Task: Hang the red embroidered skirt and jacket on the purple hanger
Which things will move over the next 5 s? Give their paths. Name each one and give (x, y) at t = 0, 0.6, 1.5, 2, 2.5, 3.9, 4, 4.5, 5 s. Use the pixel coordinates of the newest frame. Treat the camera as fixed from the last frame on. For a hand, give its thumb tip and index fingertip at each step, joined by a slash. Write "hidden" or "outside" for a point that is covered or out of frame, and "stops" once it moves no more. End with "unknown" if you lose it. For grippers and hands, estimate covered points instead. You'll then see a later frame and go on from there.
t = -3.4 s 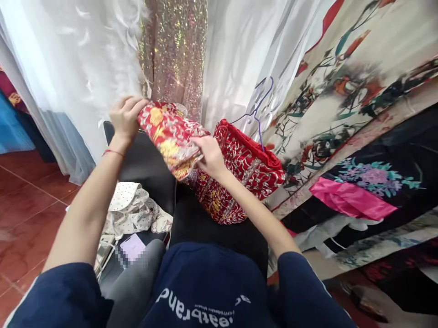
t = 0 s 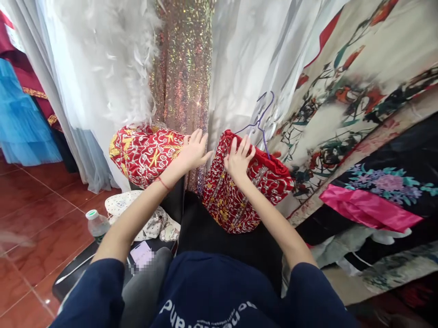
red embroidered skirt: (243, 184) (250, 183) (250, 185) (251, 186) (248, 185) (249, 184) (249, 184) (254, 183) (254, 182)
left hand: (210, 149)/(206, 133) (225, 138)/(222, 147) (233, 147)/(224, 151) (228, 146)/(224, 151) (228, 146)/(225, 151) (222, 156)/(225, 151) (227, 157)/(225, 151) (237, 147)/(225, 152) (235, 147)/(228, 151)
right hand: (228, 156)/(233, 141) (251, 159)/(254, 154) (238, 206)/(241, 201) (232, 158)/(231, 147) (235, 162)/(231, 159) (253, 190)/(250, 190) (246, 180)/(244, 181) (230, 156)/(230, 158) (231, 155)/(233, 156)

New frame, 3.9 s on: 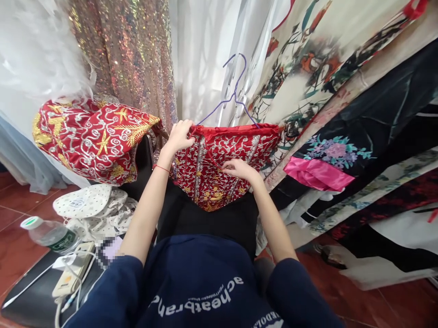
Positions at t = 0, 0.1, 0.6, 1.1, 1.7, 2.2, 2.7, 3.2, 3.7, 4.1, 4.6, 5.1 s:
red embroidered skirt: (220, 166) (220, 166) (224, 165) (224, 164) (228, 163) (227, 164) (226, 163) (222, 165) (220, 167) (216, 167) (217, 167) (224, 175)
left hand: (191, 139)/(194, 133) (197, 139)/(194, 132) (205, 127)/(194, 134) (204, 127)/(197, 133) (201, 128)/(199, 132) (202, 129)/(199, 131) (203, 128)/(198, 133) (200, 134)/(196, 132) (197, 130)/(194, 130) (171, 130)/(176, 123) (170, 135)/(170, 135) (221, 164)/(207, 148)
right hand: (225, 171)/(223, 171) (218, 162)/(216, 163) (199, 137)/(200, 141) (200, 137)/(203, 137) (202, 147)/(202, 155) (198, 161)/(197, 169) (194, 175)/(195, 175) (243, 135)/(241, 137) (259, 131)/(257, 132) (257, 133)/(255, 136) (258, 133)/(256, 134) (243, 139)/(245, 142)

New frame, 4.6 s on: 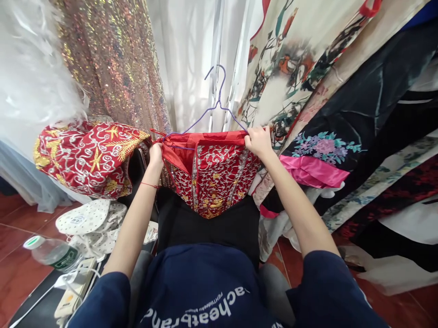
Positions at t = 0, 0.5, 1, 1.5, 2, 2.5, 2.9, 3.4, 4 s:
red embroidered skirt: (211, 173) (218, 180) (216, 182) (211, 183) (212, 188) (213, 188) (209, 187) (196, 180) (195, 146)
purple wire hanger: (218, 108) (211, 106) stops
left hand: (163, 146)/(163, 146) (213, 170)/(199, 155) (208, 165)/(200, 163) (196, 170)/(195, 170) (209, 188)/(209, 182) (205, 173)/(205, 171) (194, 164)/(196, 164) (182, 148)/(185, 150) (173, 84)/(174, 76)
right hand: (247, 136)/(246, 137) (233, 143)/(237, 146) (231, 147)/(237, 147) (242, 159)/(245, 155) (239, 155)/(231, 145) (250, 166)/(251, 166) (234, 184)/(238, 182) (208, 190)/(215, 192) (176, 171)/(206, 131)

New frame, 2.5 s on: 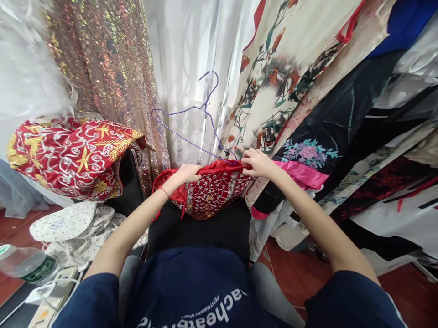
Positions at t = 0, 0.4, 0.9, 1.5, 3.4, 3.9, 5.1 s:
red embroidered skirt: (207, 190) (203, 189) (192, 182) (191, 148) (69, 175) (61, 172) (103, 152)
left hand: (200, 175)/(200, 173) (189, 166)/(190, 166) (178, 150)/(180, 152) (171, 87)/(173, 79) (22, 205)/(17, 189) outside/(22, 175) unknown
right hand: (243, 169)/(244, 169) (228, 186)/(231, 184) (205, 192)/(211, 194) (173, 173)/(203, 134) (118, 168)/(70, 163) (109, 173)/(70, 150) (134, 136)/(134, 120)

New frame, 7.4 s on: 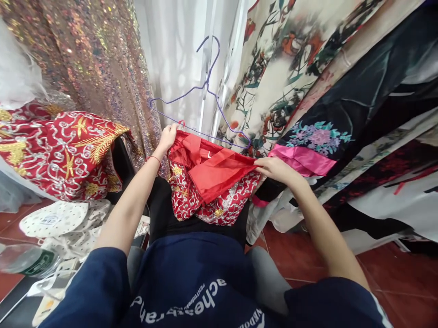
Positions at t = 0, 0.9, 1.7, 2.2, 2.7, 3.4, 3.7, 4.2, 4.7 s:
red embroidered skirt: (212, 179) (211, 165) (206, 173) (206, 168) (203, 165) (207, 167) (210, 167) (210, 168) (206, 166)
purple wire hanger: (205, 88) (205, 88) (210, 89) (212, 89) stops
left hand: (178, 123)/(178, 131) (190, 134)/(189, 137) (176, 174)/(168, 174) unknown
right hand: (255, 168)/(256, 173) (246, 120)/(245, 126) (224, 127)/(222, 119) (230, 126)/(227, 122) (237, 123)/(238, 118) stops

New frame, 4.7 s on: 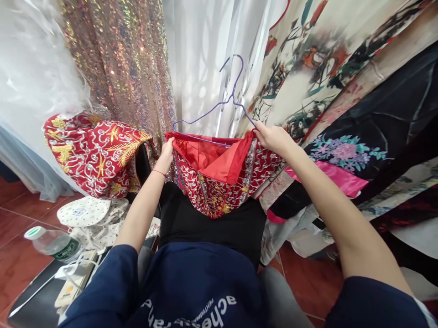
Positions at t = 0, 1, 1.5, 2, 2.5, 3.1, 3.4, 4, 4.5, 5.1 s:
red embroidered skirt: (219, 173) (220, 170) (227, 165) (222, 164) (223, 164) (229, 160) (227, 161) stops
left hand: (176, 136)/(176, 140) (195, 123)/(189, 129) (195, 129)/(195, 131) (194, 120)/(194, 121) (201, 124)/(202, 121) (205, 120)/(202, 120) (205, 121)/(202, 122) (205, 123)/(201, 125) stops
right hand: (255, 132)/(255, 128) (258, 140)/(252, 127) (215, 117)/(219, 122) (200, 106)/(203, 107) (201, 101)/(200, 101) (201, 165)/(199, 165) (198, 166)/(199, 169) stops

